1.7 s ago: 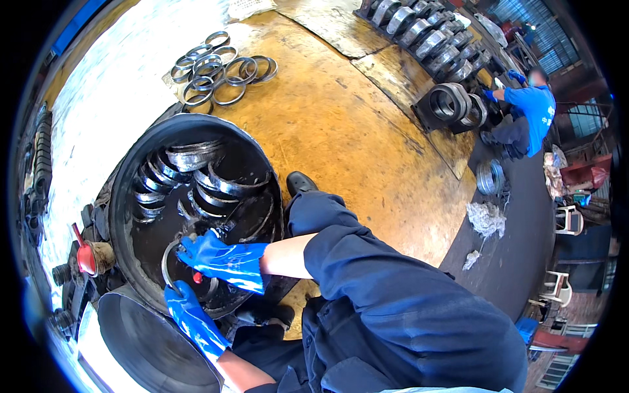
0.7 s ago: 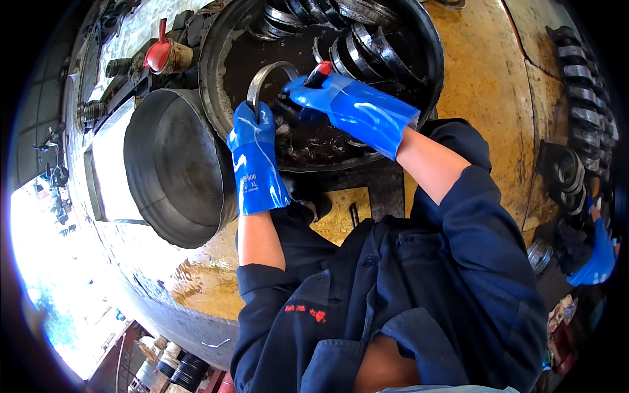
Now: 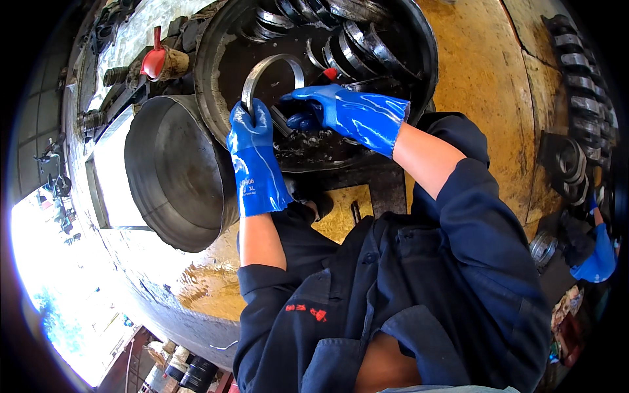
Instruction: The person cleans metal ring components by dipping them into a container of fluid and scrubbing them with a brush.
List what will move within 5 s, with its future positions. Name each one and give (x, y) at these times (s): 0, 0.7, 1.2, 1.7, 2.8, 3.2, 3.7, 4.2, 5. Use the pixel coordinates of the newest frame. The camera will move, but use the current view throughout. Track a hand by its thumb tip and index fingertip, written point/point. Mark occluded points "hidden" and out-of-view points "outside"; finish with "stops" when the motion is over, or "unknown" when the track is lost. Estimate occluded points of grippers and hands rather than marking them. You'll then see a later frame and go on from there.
black brush with red-tipped handle: (303, 95) (303, 90) (301, 106) (286, 103) (288, 112) (297, 104) (292, 109) (292, 100) (301, 93)
shiny steel bearing ring: (273, 88) (261, 86) (278, 112) (259, 117) (265, 115) (267, 111) (267, 107) (267, 108) (272, 107)
left hand: (260, 102)/(248, 105) (252, 105)/(246, 106) (271, 121)/(267, 107) (250, 106)/(244, 103) (261, 103)/(255, 101) (266, 105)/(259, 101) (261, 102)/(255, 97) (264, 103)/(255, 98) (268, 103)/(260, 97)
right hand: (297, 113)/(285, 103) (295, 94)/(298, 102) (298, 111)/(296, 101) (278, 108)/(268, 94) (291, 116)/(269, 97) (293, 107)/(299, 110) (290, 116)/(289, 110) (294, 102)/(284, 85) (290, 100)/(299, 98)

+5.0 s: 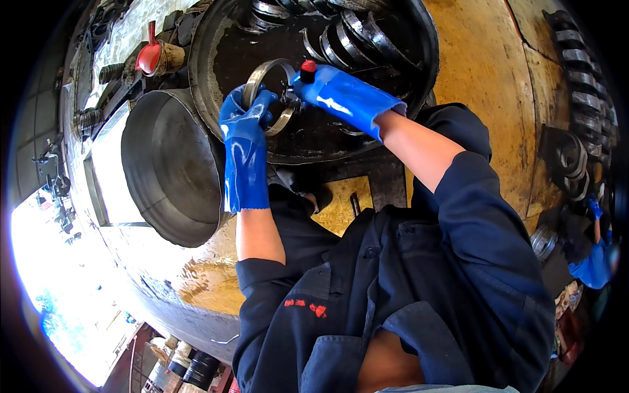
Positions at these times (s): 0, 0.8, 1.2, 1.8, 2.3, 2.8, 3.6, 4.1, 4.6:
black brush with red-tipped handle: (300, 83) (295, 91) (283, 82) (334, 52) (313, 62) (283, 113) (312, 56) (317, 74) (301, 62)
shiny steel bearing ring: (270, 96) (268, 96) (271, 102) (257, 97) (266, 111) (255, 94) (251, 93) (246, 93) (251, 100)
left hand: (267, 93)/(258, 87) (268, 98)/(260, 92) (279, 104)/(273, 96) (243, 117)/(234, 110) (260, 96)/(265, 96) (221, 93)/(252, 77) (215, 96)/(222, 79) (203, 106)/(211, 90) (214, 95)/(228, 83)
right hand: (289, 89)/(298, 87) (296, 108)/(299, 107) (273, 93)/(270, 87) (328, 56)/(316, 56) (305, 71)/(311, 81) (280, 117)/(267, 107) (305, 47)/(288, 51) (306, 76)/(304, 75) (293, 73)/(288, 69)

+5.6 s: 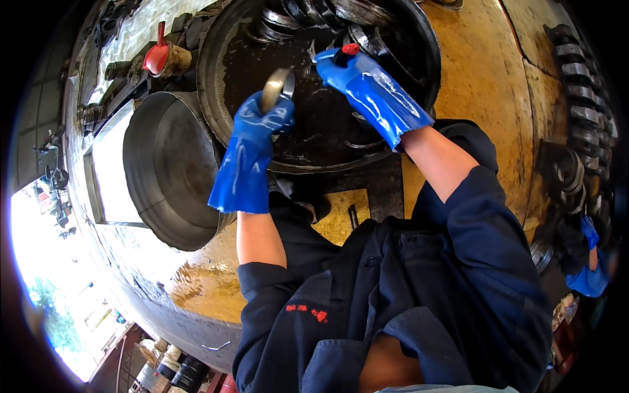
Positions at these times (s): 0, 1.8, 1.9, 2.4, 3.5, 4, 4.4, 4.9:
black brush with red-tipped handle: (332, 59) (331, 65) (335, 76) (314, 85) (332, 88) (319, 85) (326, 64) (327, 82)
shiny steel bearing ring: (278, 93) (252, 108) (248, 98) (253, 122) (254, 107) (251, 97) (261, 110) (266, 119)
left hand: (289, 101)/(285, 98) (242, 123)/(235, 112) (222, 127)/(215, 117) (221, 105)/(248, 100) (215, 108)/(225, 94) (212, 107)/(210, 108) (217, 113)/(212, 122) (239, 102)/(265, 111)
right hand: (321, 55)/(319, 58) (322, 72)/(314, 59) (320, 80)/(314, 68) (305, 89)/(310, 96) (324, 97)/(320, 97) (308, 94)/(304, 84) (314, 64)/(308, 56) (327, 91)/(320, 92)

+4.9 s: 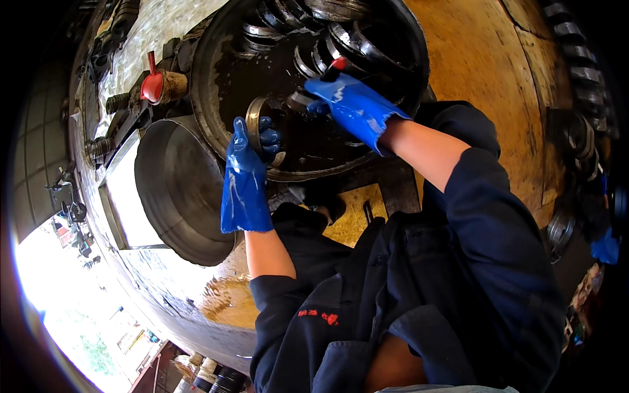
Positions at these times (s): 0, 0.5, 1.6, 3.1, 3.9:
black brush with red-tipped handle: (316, 85) (281, 98) (319, 81) (296, 60) (295, 89)
shiny steel bearing ring: (265, 131) (268, 135) (252, 114) (261, 96) (256, 96)
left hand: (236, 119)/(263, 123) (232, 117)/(272, 111) (207, 131)/(222, 129) (227, 99)/(255, 98) (230, 99)/(256, 101)
right hand: (317, 95)/(312, 96) (273, 115)/(278, 123) (324, 76)/(312, 70) (287, 64)/(286, 55) (292, 99)/(299, 92)

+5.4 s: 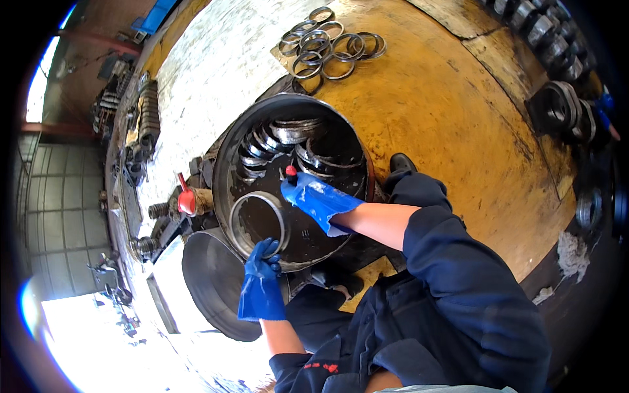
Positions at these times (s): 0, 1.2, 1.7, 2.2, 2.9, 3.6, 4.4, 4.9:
black brush with red-tipped handle: (290, 179) (295, 224) (302, 227) (316, 240) (304, 247) (306, 234) (299, 233) (298, 227)
shiny steel bearing ring: (258, 226) (305, 60) stops
oily steel bearing ring: hidden hidden hidden hidden (295, 134) (301, 131) (297, 117) (243, 122)
left hand: (260, 242)/(269, 240) (277, 244)/(282, 240) (283, 234)/(286, 229) (288, 201)/(287, 198) (294, 124)/(292, 119) (298, 124)/(289, 127) (284, 125)/(281, 127) (248, 111)/(245, 116)
right hand: (284, 187)/(289, 193) (303, 230)/(308, 226) (316, 231)/(317, 227) (329, 239)/(330, 236) (319, 249)/(322, 245) (311, 210)/(324, 214) (326, 241)/(323, 240) (314, 233)/(314, 232)

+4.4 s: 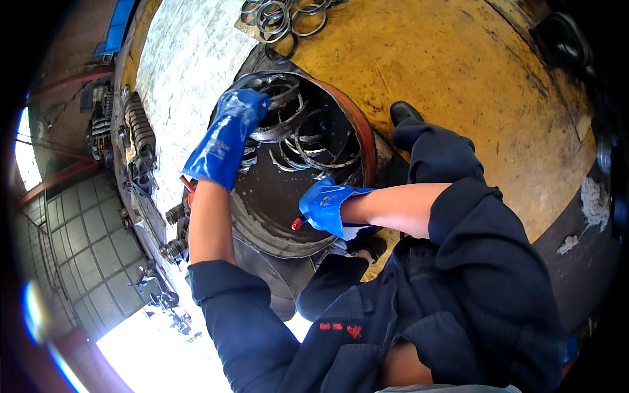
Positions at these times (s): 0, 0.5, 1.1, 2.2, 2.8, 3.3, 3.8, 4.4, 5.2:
black brush with red-tipped handle: (303, 220) (301, 212) (313, 213) (297, 166) (292, 221) (324, 224) (289, 189) (285, 171) (283, 206)
oily steel bearing ring: (272, 92) (209, 124) (282, 216) (293, 207) (298, 208) (302, 211) (292, 214) (287, 213) (269, 214)
left hand: (260, 106)/(258, 108) (210, 111)/(212, 115) (263, 218)/(269, 212) (261, 227)/(286, 214) (279, 206)/(288, 194) (277, 210)/(286, 199) (267, 222)/(283, 209) (259, 225)/(265, 216) (253, 226)/(262, 213)
right hand: (331, 223)/(329, 221) (319, 215)/(320, 213) (318, 216)/(319, 207) (290, 177)/(303, 176) (291, 222)/(280, 220) (328, 228)/(319, 223) (287, 204)/(287, 202) (280, 174)/(288, 177) (293, 212)/(281, 213)

